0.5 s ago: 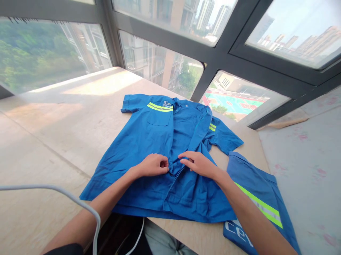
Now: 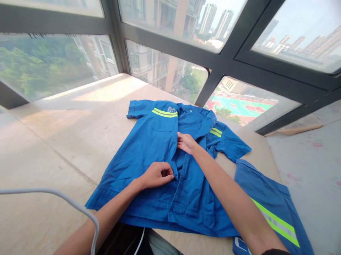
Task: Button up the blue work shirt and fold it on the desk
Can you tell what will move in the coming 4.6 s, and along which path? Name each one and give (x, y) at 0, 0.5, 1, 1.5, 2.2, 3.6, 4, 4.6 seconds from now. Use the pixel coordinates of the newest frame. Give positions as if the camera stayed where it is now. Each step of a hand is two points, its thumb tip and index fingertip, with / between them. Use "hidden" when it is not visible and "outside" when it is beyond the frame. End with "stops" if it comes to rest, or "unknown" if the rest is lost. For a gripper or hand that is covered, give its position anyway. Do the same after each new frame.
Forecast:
left hand: (172, 177)/(171, 178) (173, 177)/(171, 178) (172, 177)/(171, 179) (171, 178)/(170, 180) (174, 175)/(173, 177) (177, 175)/(181, 173) (179, 175)/(182, 175) (184, 182)/(184, 177)
right hand: (177, 133)/(175, 135) (174, 131)/(177, 133) (185, 121)/(180, 125) (185, 110)/(187, 109) (182, 162)/(177, 158) (189, 175)/(186, 176) (191, 173)/(188, 177) (192, 172)/(187, 169)

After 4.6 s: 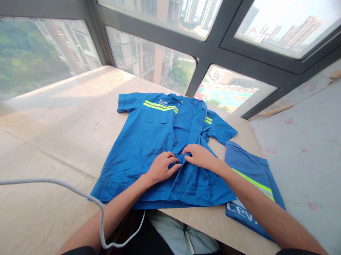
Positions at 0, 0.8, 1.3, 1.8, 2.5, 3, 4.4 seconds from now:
left hand: (181, 166)/(180, 162) (174, 163)/(174, 165) (177, 161)/(176, 161) (178, 165)/(177, 164) (179, 169)/(177, 173) (181, 164)/(177, 168) (171, 165)/(173, 162)
right hand: (187, 156)/(182, 155) (200, 195)/(204, 175) (216, 197)/(211, 194) (207, 207)/(202, 205) (182, 158)/(182, 149) (186, 160)/(183, 153) (178, 163)/(178, 164)

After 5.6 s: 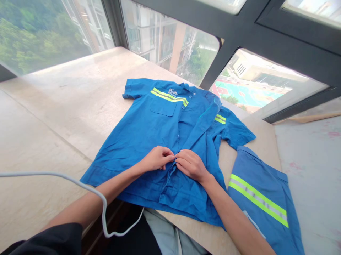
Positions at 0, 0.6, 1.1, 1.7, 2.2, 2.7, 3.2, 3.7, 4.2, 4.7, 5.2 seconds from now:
right hand: (178, 163)/(174, 163) (177, 162)/(174, 162) (178, 161)/(173, 161) (178, 158)/(177, 158) (179, 158)/(179, 158) (178, 161)/(179, 161) (177, 162)/(173, 154) (180, 162)/(177, 163) (179, 162)/(177, 162) (179, 161)/(178, 162) (178, 161)/(175, 159)

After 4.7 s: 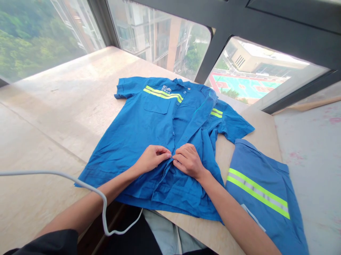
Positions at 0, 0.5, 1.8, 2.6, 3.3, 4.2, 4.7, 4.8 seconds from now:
left hand: (172, 155)/(171, 157) (169, 159)/(170, 157) (167, 159)/(172, 157) (169, 158)/(170, 156) (169, 155)/(169, 154) (173, 153)/(168, 157) (170, 151)/(167, 154) (170, 152)/(168, 150)

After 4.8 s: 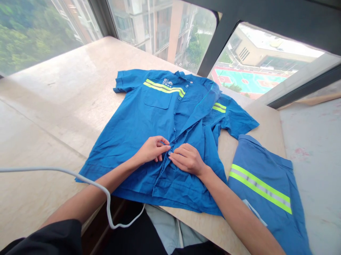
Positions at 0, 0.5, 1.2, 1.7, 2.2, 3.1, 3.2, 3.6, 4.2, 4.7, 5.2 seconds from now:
blue short-sleeved work shirt with reflective stripes: (173, 134) (173, 134) (174, 136) (172, 138) (172, 140) (175, 146) (176, 148) (175, 147) (168, 139) stops
left hand: (172, 148)/(169, 146) (172, 150)/(169, 145) (168, 152)/(171, 141) (153, 182)/(159, 154) (123, 190)/(133, 189) (124, 190)/(128, 189) (117, 191)/(120, 191) (125, 211)/(127, 207) (105, 165)/(107, 144) (109, 152)/(105, 144) (175, 155)/(173, 137)
right hand: (171, 159)/(170, 158) (171, 156)/(171, 152) (177, 146)/(175, 141) (175, 147)/(181, 131) (204, 206)/(197, 184) (213, 205)/(212, 208) (219, 208)/(217, 211) (208, 219)/(208, 219) (193, 192)/(194, 174) (207, 202)/(211, 179) (206, 143)/(207, 136)

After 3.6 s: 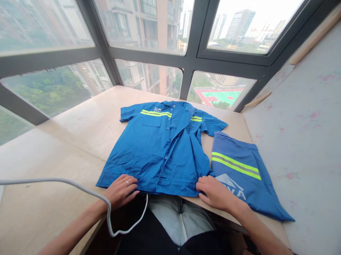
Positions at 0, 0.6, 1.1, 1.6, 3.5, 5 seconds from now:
blue short-sleeved work shirt with reflective stripes: (167, 144) (163, 142) stops
left hand: (137, 190)/(138, 190) (120, 166)/(120, 153) (123, 156)/(118, 153) (169, 151)/(166, 140) (167, 150)/(164, 141) unknown
right hand: (199, 194)/(200, 195) (187, 178)/(186, 165) (196, 180)/(197, 164) (191, 141)/(191, 138) (207, 115)/(209, 114) (194, 150)/(198, 149)

